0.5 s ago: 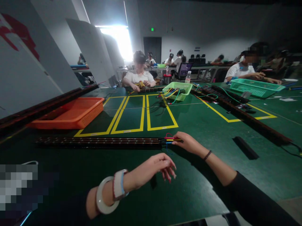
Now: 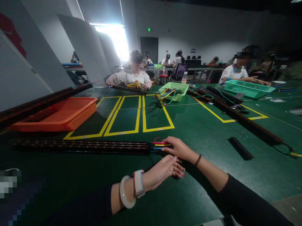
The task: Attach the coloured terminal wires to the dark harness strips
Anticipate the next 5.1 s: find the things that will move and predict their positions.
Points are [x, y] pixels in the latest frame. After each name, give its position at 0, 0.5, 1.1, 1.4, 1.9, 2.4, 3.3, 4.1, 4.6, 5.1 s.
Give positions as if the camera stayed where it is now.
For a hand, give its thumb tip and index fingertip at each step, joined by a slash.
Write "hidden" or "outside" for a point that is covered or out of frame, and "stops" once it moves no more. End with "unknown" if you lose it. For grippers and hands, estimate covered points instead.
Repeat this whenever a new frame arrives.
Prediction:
dark harness strip with coloured wires: [92, 148] [90, 147] stops
left hand: [177, 157]/[181, 163] [187, 170]/[187, 178] [183, 166]/[187, 177] [184, 167]/[187, 178] [184, 167]/[188, 181] [170, 151]/[176, 152] [162, 142]/[167, 147] [161, 140]/[170, 146] [163, 142]/[171, 145] [165, 143]/[172, 147]
right hand: [162, 150]/[162, 145] [160, 153]/[154, 152] [160, 149]/[153, 149] [156, 152]/[153, 151] [153, 147]/[149, 146] [164, 147]/[162, 139] [165, 150]/[164, 150] [168, 147]/[170, 147] [166, 143]/[169, 147] [166, 136]/[171, 143]

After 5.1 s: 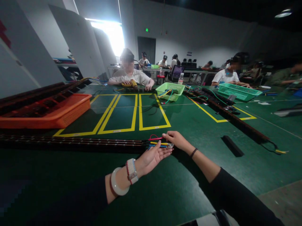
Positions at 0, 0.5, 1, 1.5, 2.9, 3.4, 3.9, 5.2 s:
right hand: [162, 134]/[168, 141] [166, 144]/[173, 149] [164, 138]/[171, 142] [165, 148]/[172, 153] [162, 143]/[163, 145] [163, 146]/[161, 140] [163, 136]/[165, 141] [165, 137]/[172, 142]

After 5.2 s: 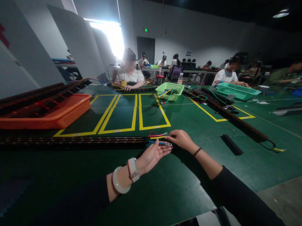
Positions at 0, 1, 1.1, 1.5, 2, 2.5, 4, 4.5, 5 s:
left hand: [160, 140]/[168, 144] [165, 144]/[170, 148] [164, 143]/[170, 147] [160, 138]/[168, 142] [160, 139]/[163, 141] [159, 138]/[165, 141] [160, 139]/[168, 144] [158, 138]/[166, 141] [167, 144]/[174, 150]
right hand: [165, 137]/[172, 141] [166, 140]/[171, 138] [165, 141]/[167, 133] [161, 140]/[162, 139] [162, 143]/[160, 143] [163, 142]/[166, 141] [164, 135]/[168, 138] [165, 144]/[173, 149] [166, 141]/[173, 140]

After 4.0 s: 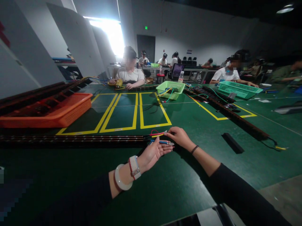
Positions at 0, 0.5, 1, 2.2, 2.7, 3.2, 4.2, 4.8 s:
left hand: [161, 138]/[169, 143] [159, 137]/[167, 140] [168, 143]/[175, 149] [159, 137]/[165, 140] [159, 137]/[167, 141] stops
right hand: [165, 134]/[169, 137] [166, 142]/[174, 147] [167, 140]/[174, 139] [166, 142]/[163, 143] [166, 141]/[171, 143] [165, 130]/[168, 135] [165, 134]/[171, 138] [168, 144]/[174, 145]

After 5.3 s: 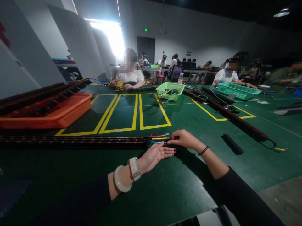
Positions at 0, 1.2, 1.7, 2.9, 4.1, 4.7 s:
left hand: [165, 142]/[171, 146] [168, 146]/[170, 146] [164, 142]/[168, 143] [158, 137]/[166, 140] [161, 138]/[168, 143] [160, 137]/[168, 143]
right hand: [168, 142]/[174, 143] [168, 143]/[165, 130] [166, 140]/[165, 136] [165, 143]/[164, 139] [165, 129]/[168, 136] [167, 140]/[173, 144]

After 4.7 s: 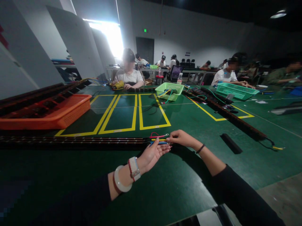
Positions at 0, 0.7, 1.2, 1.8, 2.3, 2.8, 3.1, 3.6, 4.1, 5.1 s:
dark harness strip with coloured wires: [83, 143] [82, 142] [82, 142] [82, 142] [79, 143] [75, 141] [70, 148] [55, 152] [84, 147] [138, 166]
left hand: [159, 137]/[167, 143] [161, 139]/[166, 142] [161, 139]/[167, 141] [166, 144]/[170, 150] [173, 149]/[173, 159] [171, 147]/[171, 143] [171, 147]/[172, 139] [174, 154]/[179, 151] [174, 158]/[181, 161] [184, 191]/[191, 190]
right hand: [166, 140]/[172, 144] [166, 137]/[174, 144] [166, 140]/[173, 145] [166, 139]/[173, 140] [161, 143]/[159, 131] [167, 134]/[166, 134] [174, 145]/[168, 143] [113, 145]/[121, 133] [106, 161]/[110, 144] [160, 173]/[160, 162]

